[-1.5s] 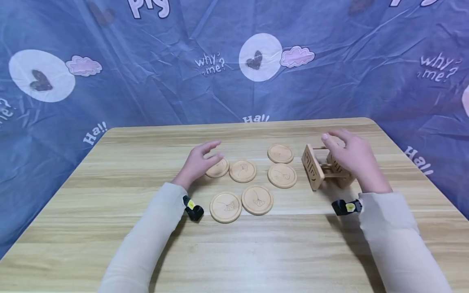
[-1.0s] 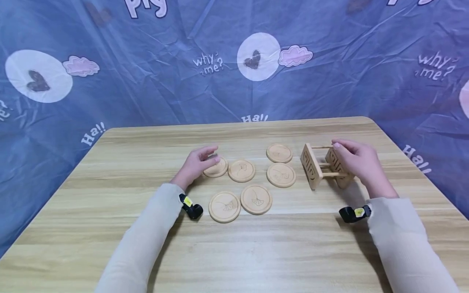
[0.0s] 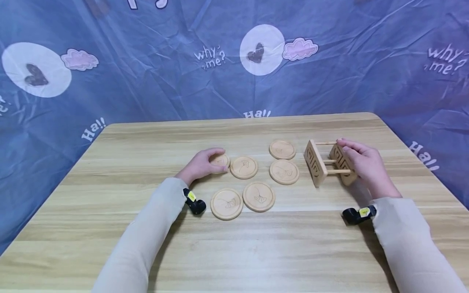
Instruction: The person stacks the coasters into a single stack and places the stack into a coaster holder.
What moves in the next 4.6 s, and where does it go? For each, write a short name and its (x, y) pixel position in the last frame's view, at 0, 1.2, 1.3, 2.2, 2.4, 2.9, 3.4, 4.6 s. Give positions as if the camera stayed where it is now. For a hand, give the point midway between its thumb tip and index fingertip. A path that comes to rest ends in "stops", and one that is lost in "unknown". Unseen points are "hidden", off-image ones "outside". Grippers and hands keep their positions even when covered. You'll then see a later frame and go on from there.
round wooden coaster: (218, 164) (218, 163) (218, 163) (233, 160) (237, 161) (243, 164) (245, 165) (247, 166)
left hand: (231, 161) (230, 163) (231, 163) (245, 161) (249, 162) (256, 164) (259, 167) (260, 167)

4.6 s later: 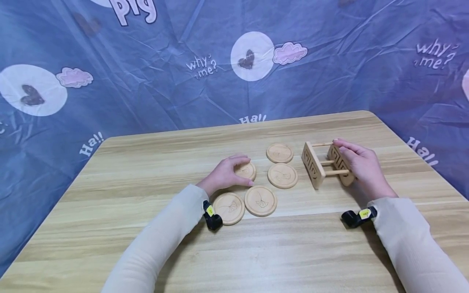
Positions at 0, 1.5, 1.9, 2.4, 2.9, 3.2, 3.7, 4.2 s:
left hand: (256, 171) (227, 186) (231, 193) (237, 200) (242, 206) (241, 207) (241, 208) (240, 202)

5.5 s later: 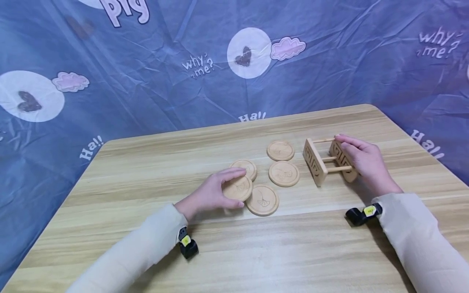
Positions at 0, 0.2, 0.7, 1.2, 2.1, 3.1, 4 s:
round wooden coaster: (237, 188) (238, 183) (239, 172) (243, 168) stops
left hand: (249, 190) (249, 185) (250, 174) (254, 170) stops

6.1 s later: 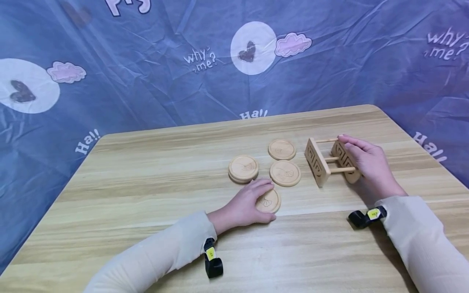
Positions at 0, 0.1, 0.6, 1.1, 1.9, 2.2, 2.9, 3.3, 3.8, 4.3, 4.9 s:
round wooden coaster: (265, 200) (265, 200) (267, 201) (268, 201) (265, 196) (263, 186) (252, 167) (247, 164) stops
left hand: (280, 202) (280, 202) (282, 202) (282, 202) (278, 197) (276, 186) (264, 166) (258, 163) unknown

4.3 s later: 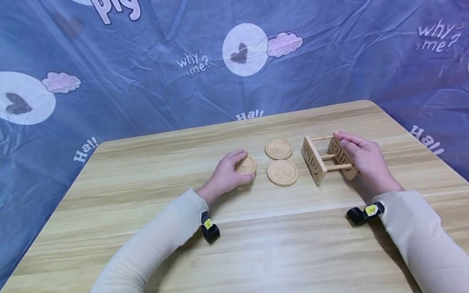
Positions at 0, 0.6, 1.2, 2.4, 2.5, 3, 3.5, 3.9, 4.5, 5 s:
left hand: (255, 165) (265, 157) (290, 163) (290, 169) (291, 169) (291, 170) (291, 171) (294, 173) (290, 178) (283, 175)

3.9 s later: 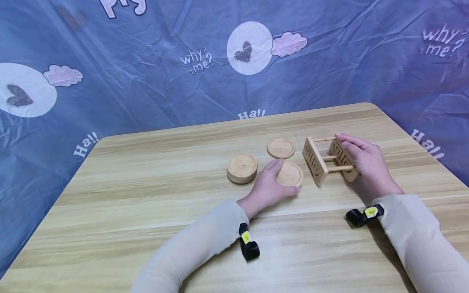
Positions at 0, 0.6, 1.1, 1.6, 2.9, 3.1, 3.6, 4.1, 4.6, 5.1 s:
round wooden coaster: (288, 175) (284, 180) (277, 177) (271, 170) (241, 160) stops
left hand: (296, 173) (292, 179) (285, 175) (279, 169) (248, 159) (248, 159) (250, 160) (262, 147) (293, 129) (290, 140)

